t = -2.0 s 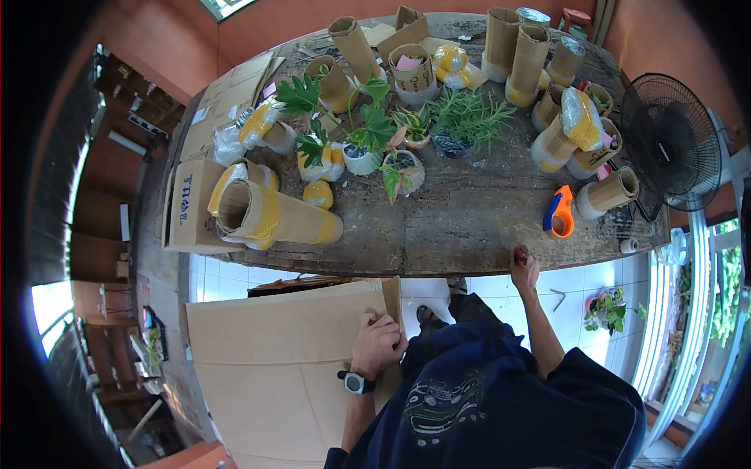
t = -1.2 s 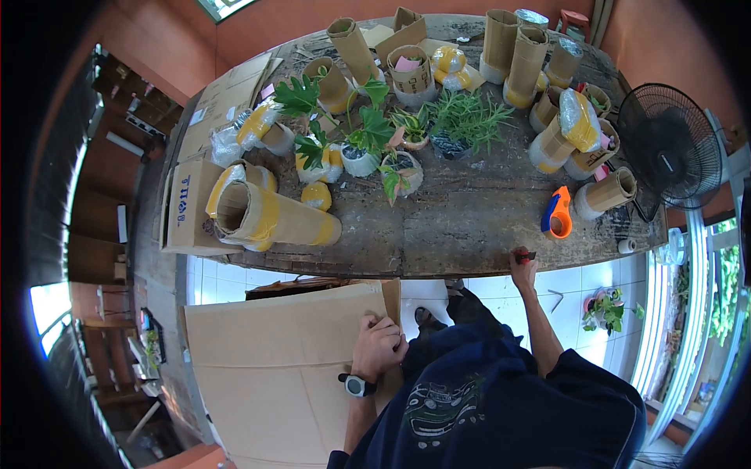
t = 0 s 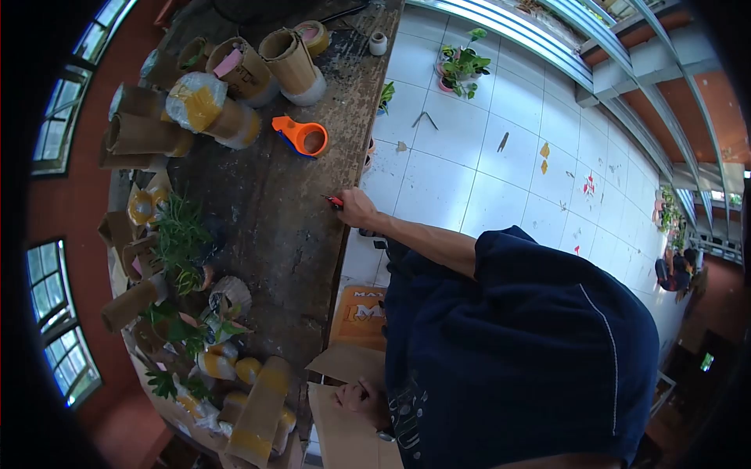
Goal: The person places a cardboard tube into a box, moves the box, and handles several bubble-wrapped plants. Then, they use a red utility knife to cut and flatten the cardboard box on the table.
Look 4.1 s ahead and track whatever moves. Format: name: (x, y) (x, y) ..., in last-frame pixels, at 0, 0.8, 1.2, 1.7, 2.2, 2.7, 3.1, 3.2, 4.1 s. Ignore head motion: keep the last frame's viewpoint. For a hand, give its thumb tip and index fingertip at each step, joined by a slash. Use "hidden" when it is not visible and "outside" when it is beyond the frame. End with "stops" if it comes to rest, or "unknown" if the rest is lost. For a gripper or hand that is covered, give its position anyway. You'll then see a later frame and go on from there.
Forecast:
red utility knife: (336, 203) (342, 201) (340, 196) (339, 194) (333, 188) (309, 153) (297, 167) stops
orange and blue tape dispenser: (302, 136) (302, 136) (302, 136) (302, 136) (302, 136) (302, 136) (302, 136) (300, 131) (364, 65)
large flattened cardboard box: (350, 420) (354, 441) (353, 447) (353, 425) (352, 433) (349, 439) (345, 438) stops
left hand: (360, 379)/(367, 392) (363, 380)/(367, 389) (366, 377)/(370, 388) (363, 371)/(369, 384) (364, 365)/(368, 376) stops
right hand: (338, 209)/(339, 205) (337, 213)/(340, 207) (335, 209)/(337, 206) (336, 202)/(338, 197) (335, 198)/(338, 193) (320, 155)/(314, 144) (314, 165)/(302, 149) (315, 166)/(305, 153) (368, 82)/(372, 75)

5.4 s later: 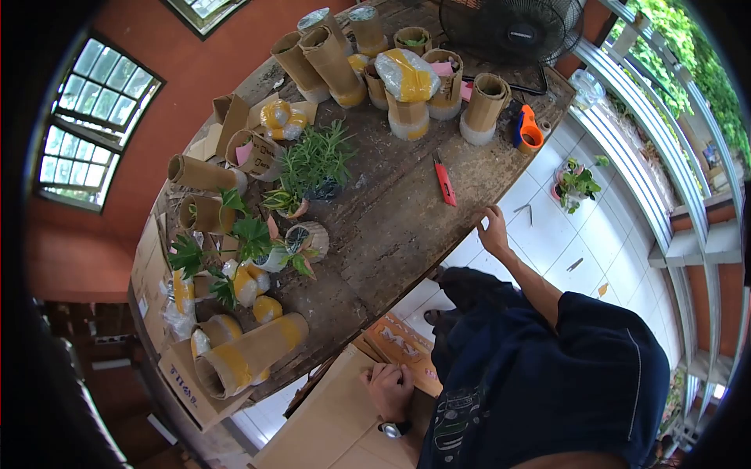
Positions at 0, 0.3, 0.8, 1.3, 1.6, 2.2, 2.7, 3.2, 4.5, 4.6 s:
bubble-wrapped package with yellow tape: (406, 75) (406, 75) (406, 75) (406, 75) (406, 75) (406, 75) (408, 67) (441, 139) (499, 146) (505, 148)
large flattened cardboard box: (334, 424) (341, 410) (356, 403) (346, 401) (342, 394) (338, 402) (339, 411) (350, 425) (355, 422) (355, 421)
left hand: (404, 368)/(402, 379) (407, 364)/(403, 374) (402, 387)/(393, 391) (401, 381)/(397, 386) (404, 370)/(400, 374) (400, 364)/(397, 368) (402, 370)/(399, 374) (403, 374)/(401, 375) (400, 363)/(397, 364) (399, 364)/(396, 364)
right hand: (478, 222)/(478, 211) (479, 208)/(475, 200) (475, 164)/(470, 159) (488, 161)/(483, 159) (488, 164)/(483, 161) (398, 94)/(403, 67) (408, 85)/(409, 57) (480, 109)/(439, 126) (520, 115)/(483, 115) (519, 115)/(482, 117)

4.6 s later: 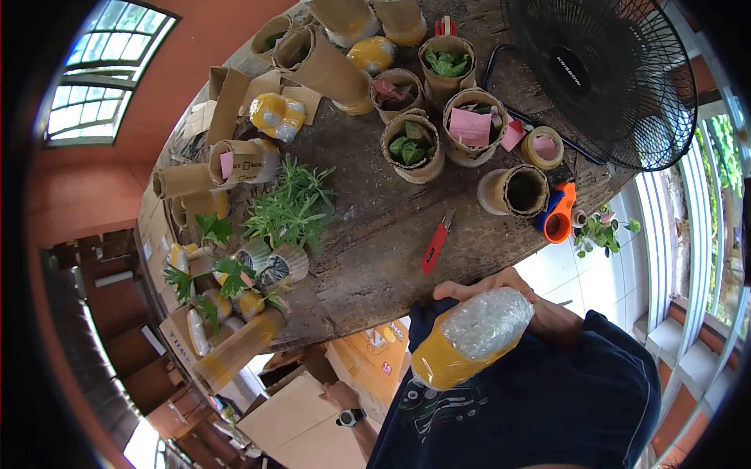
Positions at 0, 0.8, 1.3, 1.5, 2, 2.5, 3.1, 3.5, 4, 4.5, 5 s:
bubble-wrapped package with yellow tape: (472, 338) (450, 191) (447, 144) (443, 145) (421, 181) (408, 166) (401, 120) (402, 115) (409, 126) stops
left hand: (345, 391)/(343, 389) (353, 386)/(349, 385) (356, 383)/(353, 382) (358, 382)/(354, 380) (356, 382)/(354, 380) (358, 384)/(355, 381) (359, 383)/(355, 381) (360, 381)/(356, 379) stops
right hand: (523, 290)/(463, 300) (515, 209)/(446, 187) (531, 149)/(409, 111) (499, 215)/(436, 114) (440, 287)/(441, 115) (419, 245)/(417, 133) (401, 156)/(397, 104) (396, 156)/(395, 106) (364, 188)/(351, 118) outside (324, 460)/outside

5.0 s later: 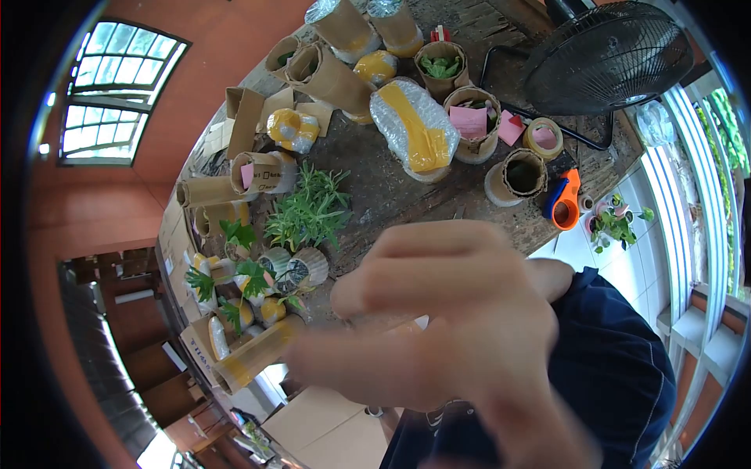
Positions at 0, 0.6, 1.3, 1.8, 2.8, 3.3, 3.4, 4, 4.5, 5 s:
red utility knife: (447, 242) (447, 242) (447, 242) (475, 238) (483, 214) (453, 283) (417, 327) (356, 434) (357, 435) (362, 437)
large flattened cardboard box: (325, 431) (325, 422) (340, 437) (336, 448) (322, 456) (320, 456) (319, 458) (320, 457) (323, 452) (324, 448)
left hand: (380, 378)/(377, 376) (382, 384)/(377, 382) (384, 392)/(383, 390) (372, 396)/(372, 393) (342, 417)/(335, 416) (331, 409)/(324, 408) (329, 408)/(322, 408) (326, 401)/(320, 402) (334, 395)/(327, 395) (340, 392)/(334, 392)
right hand: (312, 373)/(312, 373) (467, 294)/(457, 273) (441, 254)/(447, 242) (472, 245)/(474, 231) (476, 227)/(491, 215) (442, 292)/(445, 281) (413, 340)/(409, 324) (370, 443)/(348, 428) stops

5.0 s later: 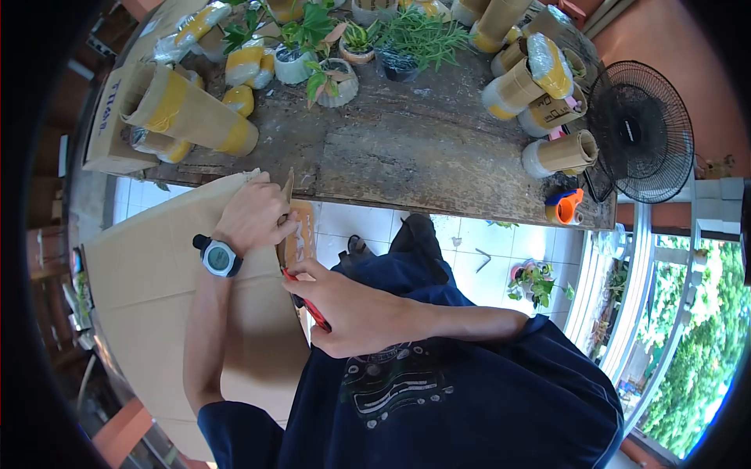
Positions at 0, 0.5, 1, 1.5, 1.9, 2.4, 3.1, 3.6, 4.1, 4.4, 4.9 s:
red utility knife: (307, 304) (306, 295) (308, 256) (319, 275) (317, 270) (312, 293) (297, 325) (370, 319) (492, 217) (485, 181) (486, 169)
large flattened cardboard box: (194, 311) (191, 305) (187, 310) (191, 318) (190, 315) (191, 310) (196, 301) (196, 267) (296, 248) (294, 229) (263, 274)
left hand: (290, 218)/(276, 216) (288, 218)/(276, 216) (291, 224)/(279, 217) (291, 222)/(278, 212) (289, 219)/(278, 210) (289, 217)/(277, 209) (288, 218)/(279, 216) (276, 220)/(270, 218) (293, 221)/(285, 214) (275, 211)/(274, 196) (283, 210)/(276, 219)
right hand: (316, 326)/(289, 278) (282, 316)/(289, 284) (266, 270)/(302, 273) (274, 273)/(295, 281) (273, 268)/(297, 281) (268, 288)/(300, 293) (269, 319)/(300, 321) (336, 313)/(369, 313) (482, 222)/(483, 208) (485, 189)/(483, 187) (493, 176)/(487, 167)

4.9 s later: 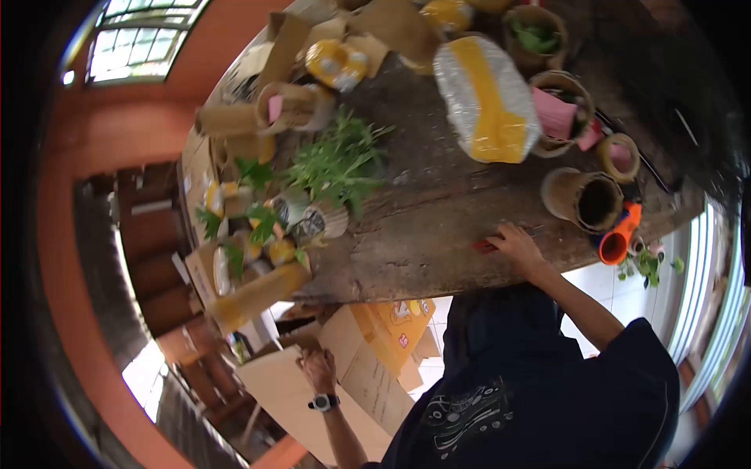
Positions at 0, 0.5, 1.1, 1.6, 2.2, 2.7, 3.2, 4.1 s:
red utility knife: (490, 245) (489, 240) (490, 247) (457, 261) (458, 270) (425, 272) (333, 228) (297, 255)
large flattened cardboard box: (323, 393) (294, 398) (265, 398) (269, 400) (273, 398) stops
left hand: (326, 351)/(324, 358) (327, 345)/(325, 359) (313, 352)/(310, 363) (309, 356)/(306, 366) (311, 353)/(308, 363) (313, 350)/(309, 360) stops
right hand: (500, 251)/(491, 242) (498, 241)/(490, 236) (499, 249)/(493, 241) (464, 270)/(455, 259) (464, 282)/(458, 269) (430, 280)/(423, 270) (343, 233)/(333, 231) (311, 258)/(299, 259)

